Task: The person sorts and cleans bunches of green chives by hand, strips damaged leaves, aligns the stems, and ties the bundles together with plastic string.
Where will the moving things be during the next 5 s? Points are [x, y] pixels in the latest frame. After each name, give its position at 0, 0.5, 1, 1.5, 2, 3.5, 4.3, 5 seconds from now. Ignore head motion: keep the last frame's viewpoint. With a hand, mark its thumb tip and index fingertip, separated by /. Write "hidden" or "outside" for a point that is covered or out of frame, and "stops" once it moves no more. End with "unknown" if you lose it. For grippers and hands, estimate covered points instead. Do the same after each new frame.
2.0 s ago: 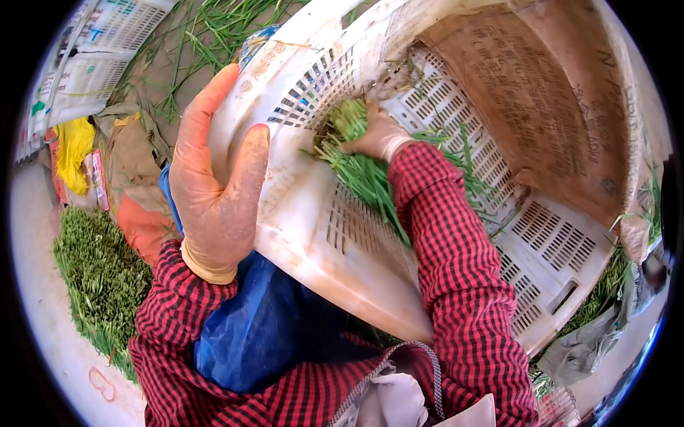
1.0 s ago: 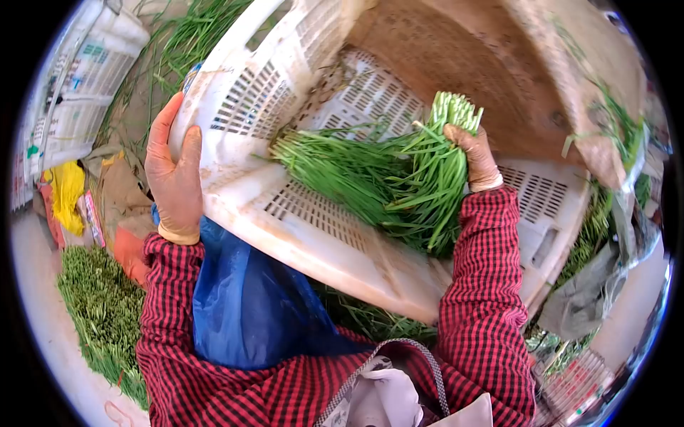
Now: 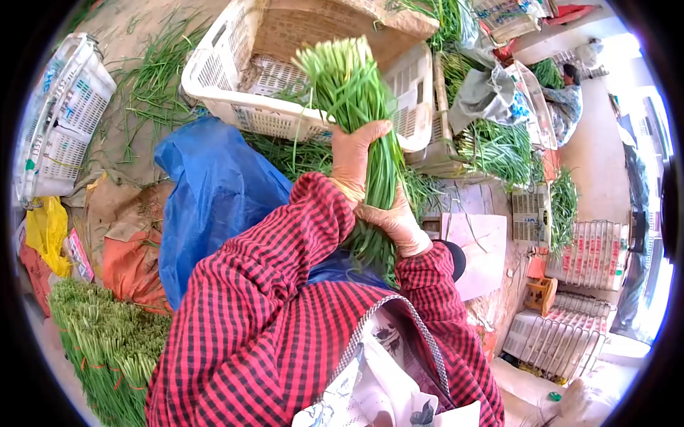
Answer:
large bunch of green chives: [369, 144] [453, 216] [435, 214] [432, 203] [440, 185] [434, 158] [327, 157] [347, 161]
left hand: [387, 123]/[378, 114] [491, 265]/[501, 257] [501, 255]/[506, 237] [463, 261]/[470, 262] [458, 242]/[466, 250] [356, 216]/[377, 185] [303, 225]/[307, 185] [318, 232]/[321, 197]
right hand: [358, 209]/[375, 166] [470, 237]/[471, 201] [458, 231]/[471, 213] [466, 233]/[463, 221] [480, 187]/[481, 174] [517, 161]/[503, 140] [425, 187]/[434, 169] [455, 163]/[447, 165]

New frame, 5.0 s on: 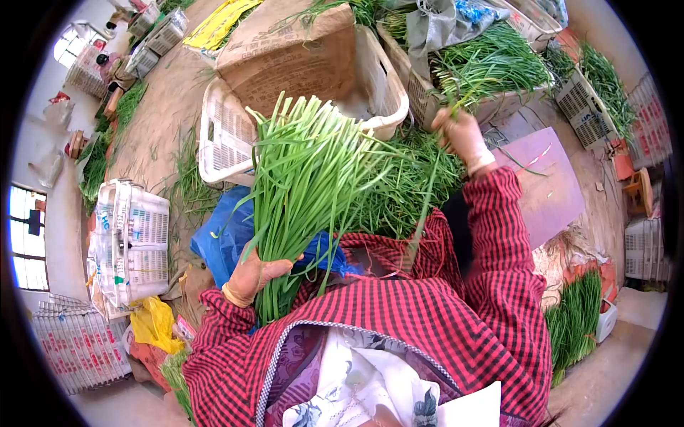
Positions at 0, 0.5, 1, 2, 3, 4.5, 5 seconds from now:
large bunch of green chives: [297, 192] [297, 190] [299, 186] [300, 185] [302, 194] [302, 220] [295, 221]
left hand: [292, 264]/[293, 231] [298, 261]/[293, 226] [297, 258]/[293, 230] [295, 259]/[299, 231] [289, 274]/[299, 239] [291, 284]/[296, 252] [268, 272]/[269, 239]
right hand: [438, 115]/[433, 122] [359, 158]/[354, 153] [359, 161]/[362, 136] [360, 170]/[366, 143] [367, 159]/[356, 152] [348, 183]/[352, 132] [392, 147]/[389, 140]

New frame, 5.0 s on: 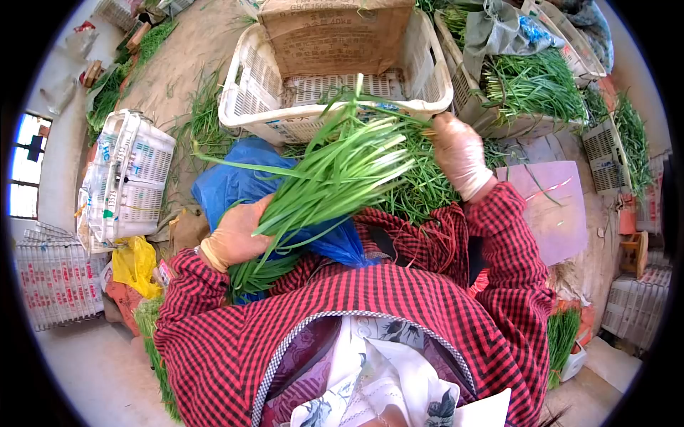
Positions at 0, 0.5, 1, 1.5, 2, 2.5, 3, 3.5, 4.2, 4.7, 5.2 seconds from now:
large bunch of green chives: [318, 184] [311, 165] [290, 172] [300, 188] [297, 166] [304, 180] [300, 195] [310, 188] [297, 178] stops
left hand: [277, 233]/[286, 197] [269, 197]/[279, 156] [232, 203]/[251, 161] [255, 204]/[269, 168] [239, 199]/[246, 163] [255, 203]/[272, 168] [250, 203]/[252, 173] [257, 201]/[257, 170] [245, 194]/[239, 168] [239, 194]/[239, 167] [247, 195]/[242, 167]
right hand: [436, 133]/[434, 126] [365, 127]/[374, 108] [416, 147]/[434, 116] [348, 132]/[344, 149] [384, 133]/[385, 124] [344, 163]/[374, 160] [397, 195]/[394, 202] [419, 143]/[413, 131] [388, 200]/[382, 204] [394, 186]/[383, 182] [385, 196]/[389, 190]

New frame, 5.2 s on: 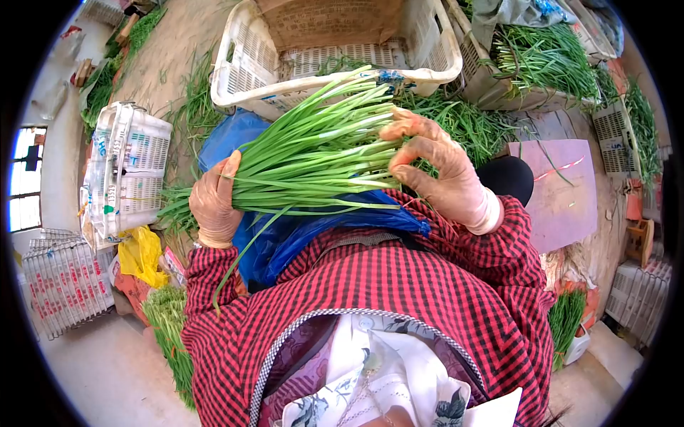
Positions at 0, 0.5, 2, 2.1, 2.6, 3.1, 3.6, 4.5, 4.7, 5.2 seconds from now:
large bunch of green chives: [297, 160] [300, 156] [294, 146] [293, 144] [301, 129] [315, 133] [324, 140] [345, 155] [334, 144] [297, 122]
left hand: [244, 179]/[236, 149] [242, 175]/[237, 145] [247, 181]/[236, 146] [249, 181]/[235, 147] [272, 199]/[264, 156] [295, 208]/[288, 165] [289, 204]/[285, 162] [302, 218]/[303, 174] [303, 217]/[303, 170] [287, 199]/[294, 163]
right hand: [395, 175]/[400, 169] [379, 179]/[388, 159] [379, 146]/[379, 147] [424, 145]/[420, 150] [421, 92]/[418, 79] [358, 80]/[363, 67] [385, 82]/[393, 64] [409, 101]/[395, 89] [468, 57]/[459, 57] [397, 165]/[409, 166]

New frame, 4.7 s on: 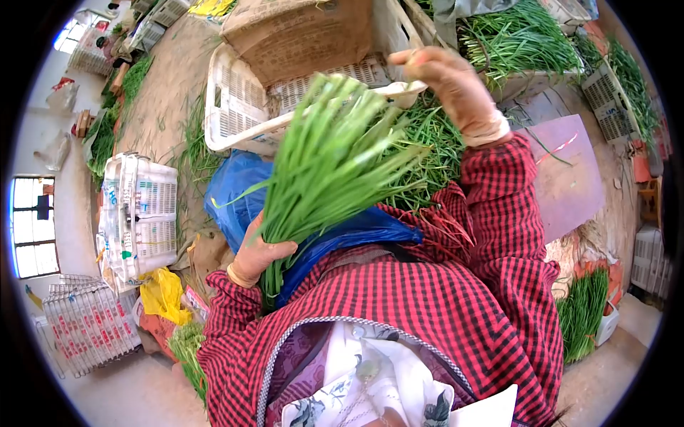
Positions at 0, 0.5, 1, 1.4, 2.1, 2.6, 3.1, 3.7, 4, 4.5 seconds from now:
large bunch of green chives: [315, 176] [276, 163] [273, 163] [247, 160] [287, 140] [268, 129] [395, 82] [440, 107] [418, 127] [382, 142]
left hand: [296, 247]/[292, 203] [278, 233]/[281, 200] [273, 238]/[286, 206] [256, 237]/[267, 209] [287, 226]/[298, 189] [285, 211]/[292, 172] [389, 166]/[363, 99] [337, 76]/[335, 55] [358, 50]/[355, 50] [338, 116]/[327, 66]
right hand: [416, 67]/[409, 70] [379, 185]/[394, 182] [352, 153]/[345, 135] [416, 144]/[428, 117] [419, 44]/[408, 45] [375, 144]/[344, 131] [397, 79]/[387, 63] [446, 128]/[430, 93] [415, 153]/[398, 119] [377, 174]/[399, 91]

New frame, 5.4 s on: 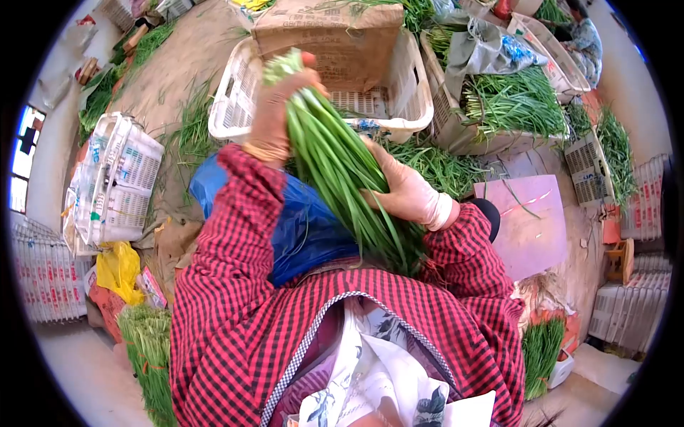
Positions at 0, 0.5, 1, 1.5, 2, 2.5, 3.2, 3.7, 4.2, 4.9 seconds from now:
large bunch of green chives: [340, 160] [376, 117] [603, 199] [529, 215] [539, 207] stops
smaller bunch of green chives: hidden hidden hidden [351, 118] [351, 118] [351, 118] [313, 139] [326, 157] [303, 103] [352, 121]
left hand: [312, 72]/[311, 59] [380, 45]/outside [630, 189]/[630, 132] [471, 139]/[466, 134] [325, 117]/[319, 111] [223, 97]/[224, 94] [223, 91]/[227, 87] [223, 89]/[227, 87] [219, 85]/[213, 82] [310, 102]/[319, 91]
right hand: [363, 190]/[363, 138] [366, 154]/[400, 53] [587, 185]/[610, 152] [517, 202]/[538, 187] [472, 129]/[479, 110] [484, 86]/[488, 89] [270, 156]/[276, 143] [289, 159]/[290, 162] [270, 96]/[273, 92] [333, 209]/[354, 117]

